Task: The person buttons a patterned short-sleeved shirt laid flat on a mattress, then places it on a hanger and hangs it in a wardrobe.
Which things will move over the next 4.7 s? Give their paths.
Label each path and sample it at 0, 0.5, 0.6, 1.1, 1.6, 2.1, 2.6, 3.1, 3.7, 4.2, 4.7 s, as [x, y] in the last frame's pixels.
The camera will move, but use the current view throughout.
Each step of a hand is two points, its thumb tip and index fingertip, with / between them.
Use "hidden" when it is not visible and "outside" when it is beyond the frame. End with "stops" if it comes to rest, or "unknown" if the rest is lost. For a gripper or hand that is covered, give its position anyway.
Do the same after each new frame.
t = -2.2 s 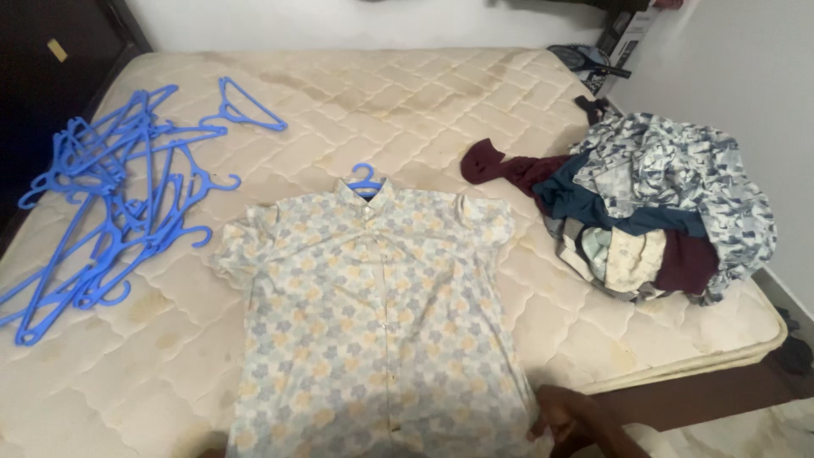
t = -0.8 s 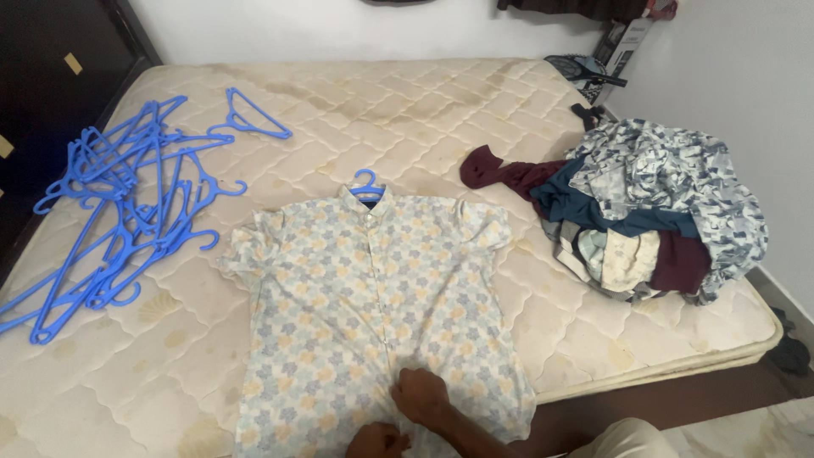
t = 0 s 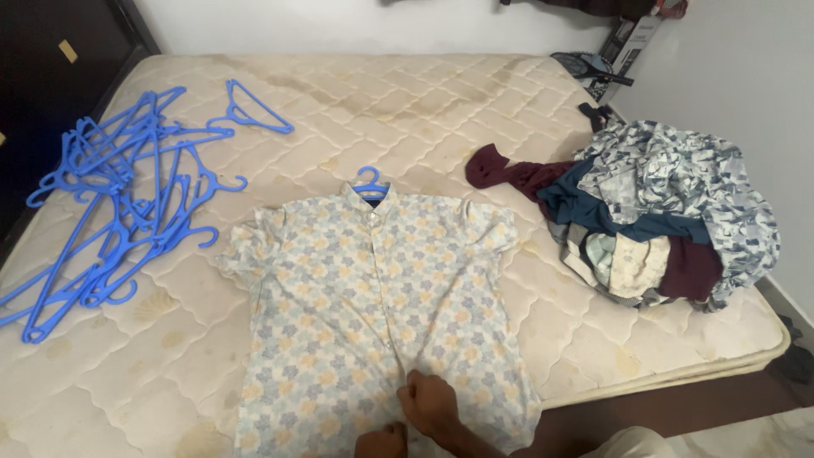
left hand: [402, 435]/[395, 429] [403, 426]/[395, 427] [396, 408]/[387, 410] [370, 289]/[362, 292] [374, 257]/[373, 257] [382, 259]/[379, 262] [380, 266]/[380, 269] [378, 265]/[380, 268] [380, 267]/[377, 267] [380, 269]/[377, 270] [378, 273]/[374, 273]
right hand: [404, 388]/[415, 396] [405, 385]/[423, 399] [405, 366]/[421, 378] [382, 266]/[390, 267] [385, 263]/[389, 262] [391, 261]/[394, 261] [387, 265]/[391, 265] [391, 268]/[389, 269] [386, 271]/[389, 272] [387, 273]/[390, 276] [390, 276]/[389, 275]

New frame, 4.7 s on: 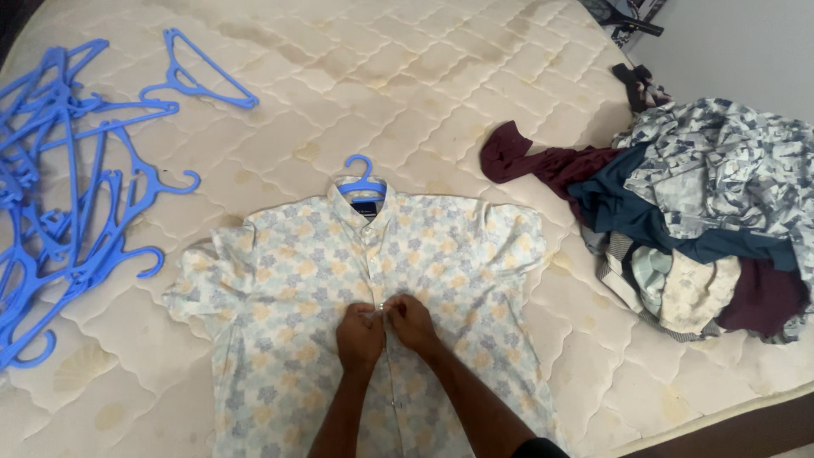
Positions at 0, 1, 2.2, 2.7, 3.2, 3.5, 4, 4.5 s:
floral short-sleeved shirt with blue hanger: [382, 338] [390, 380] [396, 388] [388, 361] stops
left hand: [377, 314]/[371, 312] outside/[378, 452] [390, 429]/[384, 423] [384, 368]/[382, 365] stops
right hand: [390, 308]/[389, 305] [414, 448]/[422, 423] [409, 425]/[419, 420] [394, 373]/[401, 364] [404, 363]/[406, 361] [404, 362]/[406, 359] [408, 363]/[399, 369] [395, 371]/[395, 370]

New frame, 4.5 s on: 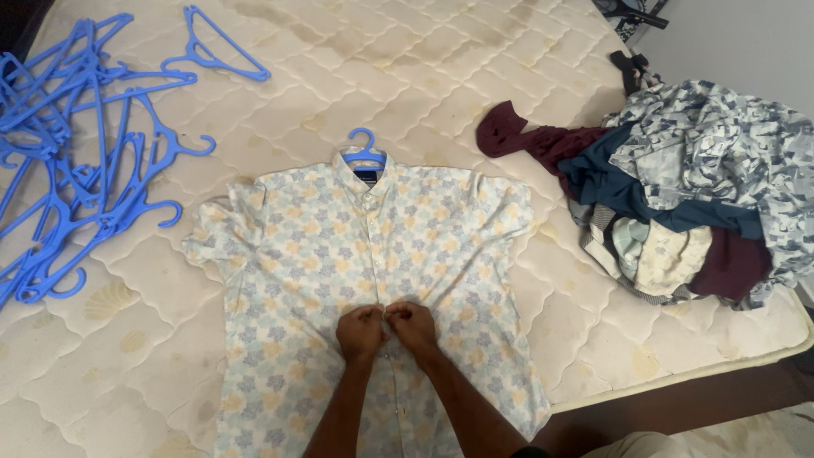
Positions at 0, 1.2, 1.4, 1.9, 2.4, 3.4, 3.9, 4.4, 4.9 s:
floral short-sleeved shirt with blue hanger: [380, 299] [380, 301] [381, 302] [379, 318] [385, 329] [390, 321] [387, 322] [389, 332] [376, 333]
left hand: [379, 306]/[379, 308] [375, 312]/[376, 312] [374, 322]/[376, 324] [386, 415]/[371, 404] outside/[397, 452] [230, 425]/[217, 426] outside [298, 440]/[288, 448] [390, 404]/[395, 388]
right hand: [387, 314]/[387, 313] [393, 312]/[391, 312] [398, 323]/[395, 318] [395, 404]/[406, 382] [420, 433]/[429, 425] [538, 360]/[550, 361] [549, 450]/[545, 425] [501, 412]/[503, 412] [390, 382]/[404, 373]

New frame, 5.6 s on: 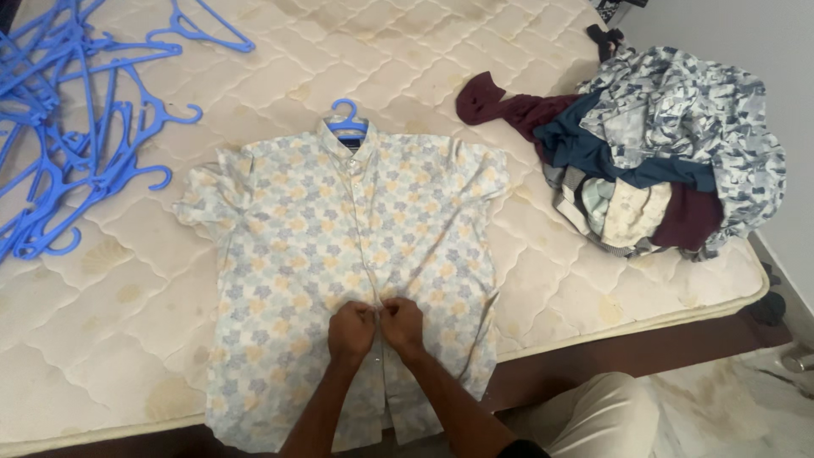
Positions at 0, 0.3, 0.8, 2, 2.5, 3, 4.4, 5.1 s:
floral short-sleeved shirt with blue hanger: [359, 267] [361, 267] [359, 268] [361, 266] [361, 268] [361, 267] [364, 256] [362, 215]
left hand: [372, 308]/[367, 308] [373, 307]/[369, 309] [370, 308]/[371, 310] [368, 306]/[366, 310] [369, 310]/[368, 312] [370, 312]/[366, 313] [265, 256]/[255, 248] [280, 158]/[282, 123]
right hand: [384, 308]/[384, 306] [385, 309]/[385, 306] [383, 309]/[381, 309] [376, 306]/[381, 311] [376, 308]/[380, 311] [381, 313]/[380, 313] [473, 234]/[478, 219] [429, 152]/[433, 114]

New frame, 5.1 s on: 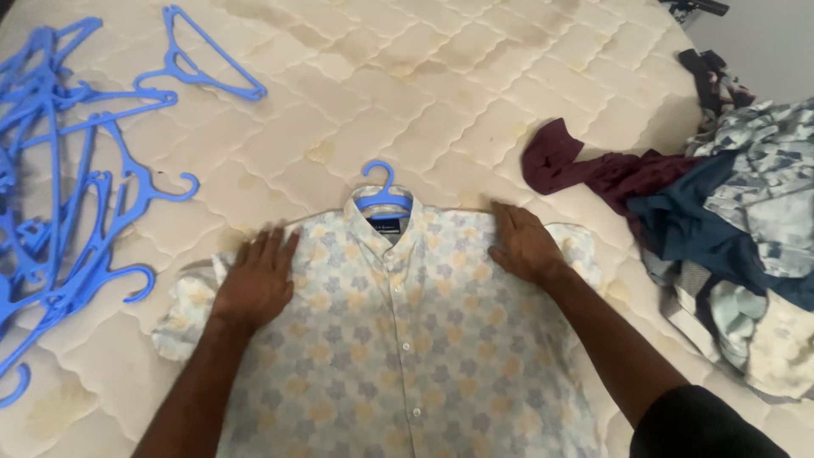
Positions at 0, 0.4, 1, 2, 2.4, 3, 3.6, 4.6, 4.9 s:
floral short-sleeved shirt with blue hanger: [403, 356] [405, 344] [398, 298] [392, 316] [400, 363] [418, 441] [418, 438] [408, 422] [407, 403]
left hand: [288, 278]/[292, 230] [287, 267]/[275, 234] [281, 202]/[258, 174] [313, 390]/[280, 349] outside outside outside outside outside
right hand: [493, 255]/[498, 203] [494, 238]/[490, 211] [477, 197]/[488, 163] [507, 354]/[518, 316] outside/[531, 431] outside outside outside outside

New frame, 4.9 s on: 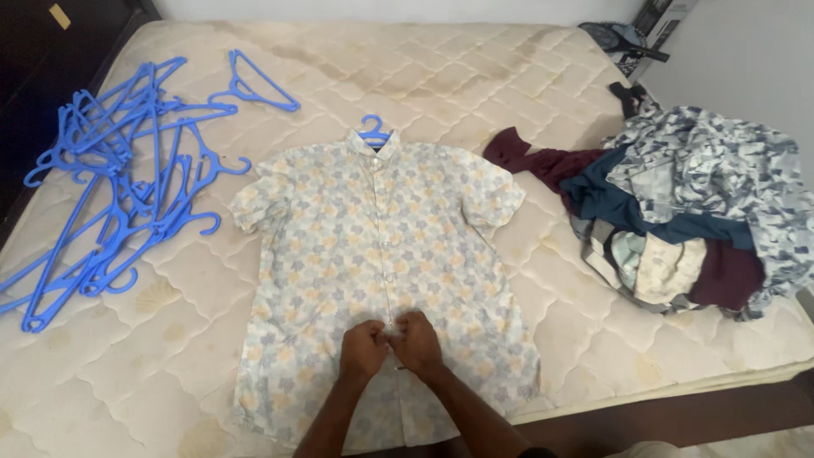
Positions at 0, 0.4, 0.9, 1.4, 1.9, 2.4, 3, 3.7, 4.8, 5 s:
floral short-sleeved shirt with blue hanger: [388, 270] [382, 267] [382, 267] [381, 267] [380, 268] [385, 268] [383, 268] [384, 270] [387, 281] [388, 288]
left hand: [380, 334]/[380, 325] [387, 322]/[385, 324] [388, 323]/[391, 329] [388, 325]/[392, 332] [389, 321]/[391, 333] [387, 324]/[387, 324] [387, 328]/[387, 328] [389, 328]/[387, 330] [392, 384]/[391, 380] [395, 400]/[392, 387]
right hand: [389, 337]/[400, 322] [397, 326]/[401, 322] [399, 327]/[398, 324] [401, 328]/[397, 324] [399, 325]/[393, 327] [399, 331]/[398, 332] [397, 329]/[402, 331] [399, 330]/[402, 331] [400, 381]/[407, 370] [396, 403]/[409, 381]

